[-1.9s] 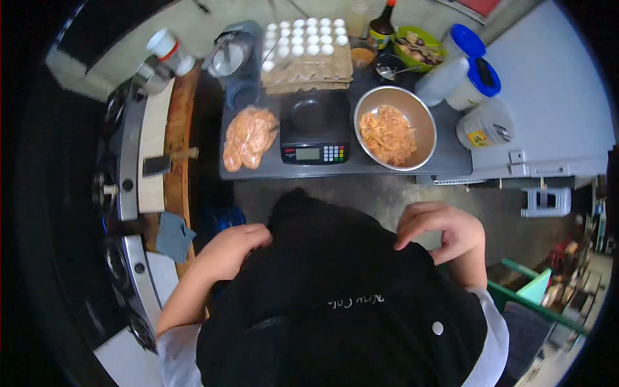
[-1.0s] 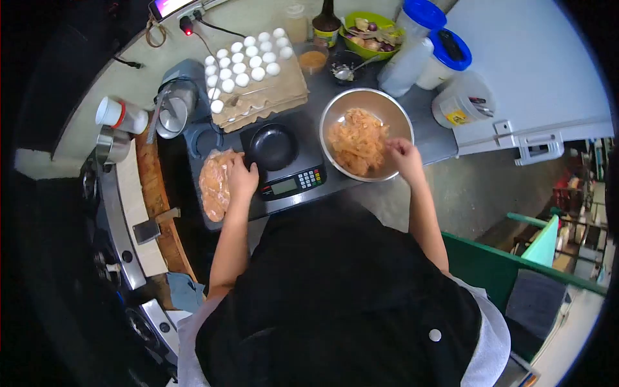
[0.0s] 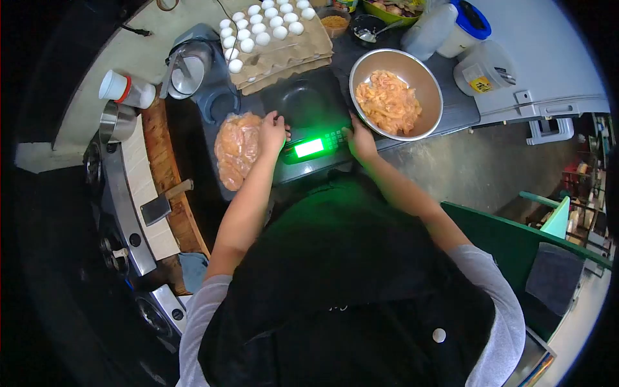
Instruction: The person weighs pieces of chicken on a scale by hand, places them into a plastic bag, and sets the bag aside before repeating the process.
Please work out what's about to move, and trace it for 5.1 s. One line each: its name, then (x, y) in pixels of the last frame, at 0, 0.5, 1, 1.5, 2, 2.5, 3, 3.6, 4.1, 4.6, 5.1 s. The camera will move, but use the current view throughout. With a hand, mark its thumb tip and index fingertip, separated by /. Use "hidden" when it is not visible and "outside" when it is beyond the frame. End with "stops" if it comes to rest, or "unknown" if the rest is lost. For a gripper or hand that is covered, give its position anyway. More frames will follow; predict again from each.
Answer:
long raw chicken strip: hidden hidden hidden hidden hidden hidden hidden hidden hidden (334, 97) (303, 106)
left hand: (281, 113)/(278, 110) (376, 224)/(400, 205) outside outside outside unknown
right hand: (344, 128)/(352, 109) (343, 127)/(351, 110) (341, 128)/(348, 110) (340, 126)/(347, 107) (341, 125)/(349, 106) (341, 129)/(350, 109) (340, 132)/(353, 109) (407, 108)/(405, 106) (394, 112)/(394, 108) (340, 88)/(341, 84) (388, 84)/(389, 83)

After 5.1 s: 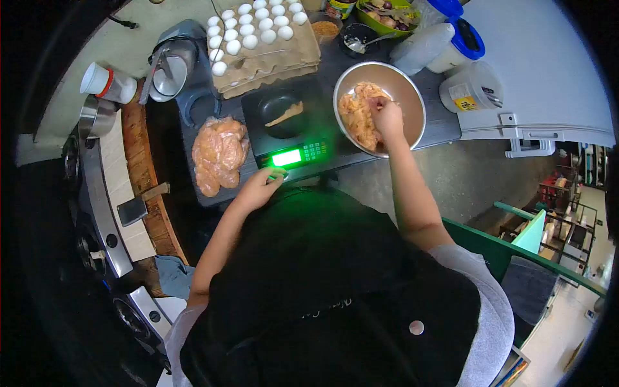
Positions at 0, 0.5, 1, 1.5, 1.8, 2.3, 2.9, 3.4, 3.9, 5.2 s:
raw chicken strip: hidden hidden hidden (370, 100) (285, 110) (277, 110) stops
small raw chicken piece: hidden hidden hidden hidden hidden hidden hidden hidden (380, 117) (296, 110)
left hand: (282, 177)/(283, 171) (314, 173)/(314, 168) (314, 175)/(315, 169) (273, 175)/(274, 169) (261, 180)/(262, 172) (273, 179)/(274, 171) (314, 184)/(313, 174) (297, 192)/(297, 181) (285, 186)/(286, 176) (284, 187)/(286, 176)
right hand: (373, 100)/(374, 98) (382, 122)/(382, 120) (392, 113)/(396, 111) (367, 100)/(369, 98) (288, 105)/(289, 101) (381, 105)/(381, 101) (350, 101)/(346, 94) (352, 106)/(355, 100) (376, 112)/(374, 116) (380, 97)/(380, 95)

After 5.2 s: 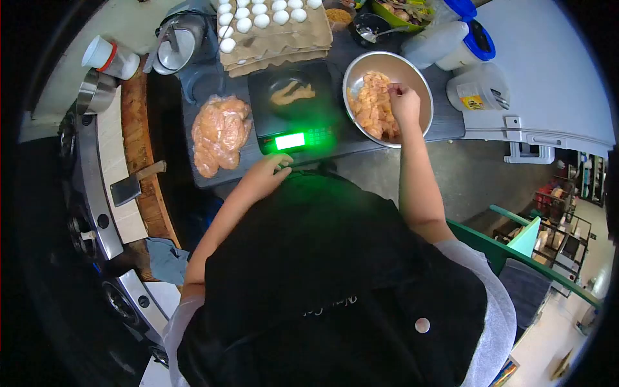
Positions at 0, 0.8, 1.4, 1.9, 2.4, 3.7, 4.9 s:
raw chicken strip: hidden hidden (369, 95) (380, 101) (297, 94) (299, 106) (299, 106)
left hand: (288, 169)/(290, 158) (313, 173)/(312, 164) (292, 172)/(291, 162) (271, 163)/(271, 154) (274, 161)/(274, 153) (309, 174)/(306, 165) (301, 169)/(300, 159)
right hand: (391, 87)/(391, 84) (347, 94)/(351, 92) (366, 85)/(364, 85) (377, 91)/(376, 91) (312, 84)/(307, 84) (361, 98)/(360, 100) (363, 118)/(362, 114)

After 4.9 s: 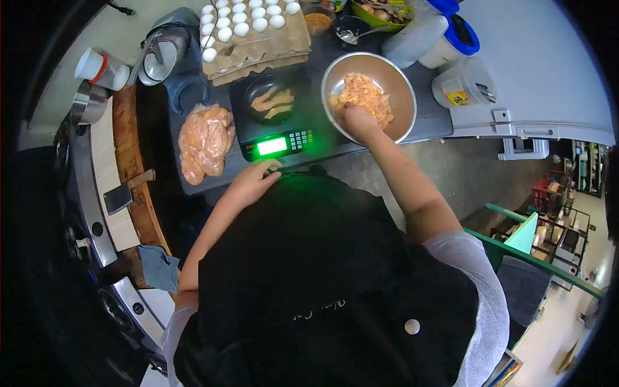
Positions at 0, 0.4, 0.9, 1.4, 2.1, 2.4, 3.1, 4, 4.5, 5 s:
raw chicken strip: hidden (367, 106) (337, 92) (273, 99) (273, 99) (273, 99) (273, 99) hidden hidden hidden
raw chicken strip: hidden hidden hidden hidden hidden (351, 122) (352, 95) hidden hidden hidden
left hand: (279, 173)/(278, 163) (284, 174)/(282, 163) (271, 173)/(271, 164) (262, 177)/(261, 166) (287, 175)/(286, 164) (293, 175)/(291, 165) (280, 177)/(278, 167) (303, 117)/(307, 110) (455, 22)/(446, 10) (458, 11)/(449, 6)
right hand: (344, 120)/(343, 116) (366, 100)/(367, 104) (336, 89)/(339, 85) (293, 86)/(292, 83) (349, 128)/(353, 128) (349, 126)/(352, 118) (353, 94)/(357, 90) (374, 106)/(375, 102) (401, 148)/(400, 139) (442, 162)/(441, 152)

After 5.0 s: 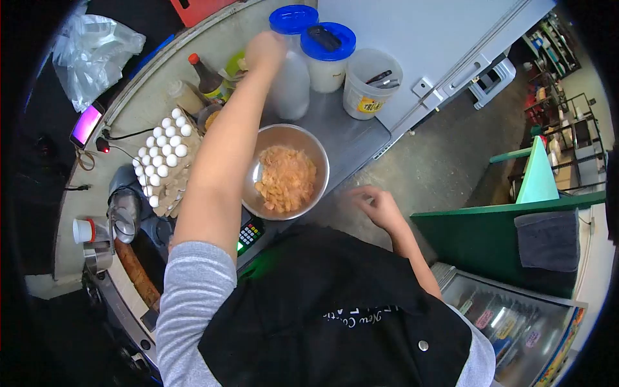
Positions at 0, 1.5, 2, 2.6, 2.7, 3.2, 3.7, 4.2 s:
clear plastic bag: hidden (252, 160) (194, 253) (176, 275) (185, 277) (192, 277) (203, 263) (229, 256)
left hand: (286, 35)/(278, 36) (240, 163)/(245, 160) (187, 273)/(177, 265) (176, 270)/(175, 268) (173, 272)/(174, 271) (179, 262)/(175, 261) (185, 254)/(182, 261) (211, 252)/(211, 257)
right hand: (358, 199)/(353, 189) (280, 164)/(283, 117) (210, 226)/(212, 229) (186, 278)/(176, 259) (193, 278)/(190, 265) (196, 268)/(199, 271) (217, 256)/(211, 248) (242, 238)/(241, 238)

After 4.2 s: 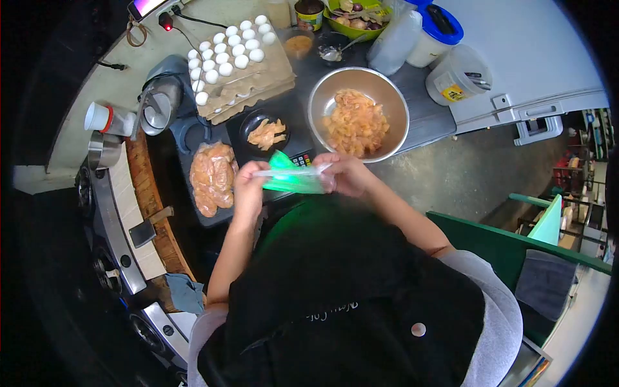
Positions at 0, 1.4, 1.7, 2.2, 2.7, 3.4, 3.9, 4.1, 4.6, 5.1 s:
clear plastic bag: (293, 177) (238, 191) (221, 196) (218, 194) (233, 191) (212, 175) (237, 175) (248, 175) (218, 187) (204, 192)
small raw chicken piece: hidden hidden (378, 121) (301, 122) (272, 121) hidden hidden hidden hidden hidden
left hand: (267, 167)/(265, 172) (224, 214)/(217, 195) (210, 219)/(203, 200) (205, 215)/(201, 195) (218, 211)/(217, 193) (208, 200)/(199, 183) (229, 199)/(222, 180) (235, 199)/(230, 180) (209, 208)/(203, 191) (196, 213)/(190, 197)
right hand: (323, 159)/(319, 160) (374, 106)/(374, 103) (378, 113)/(380, 115) (309, 114)/(303, 111) (274, 117)/(270, 109) (359, 135)/(366, 130) (361, 134)/(361, 131) (344, 131)/(342, 127) (346, 125)/(348, 122) (352, 114)/(353, 108)

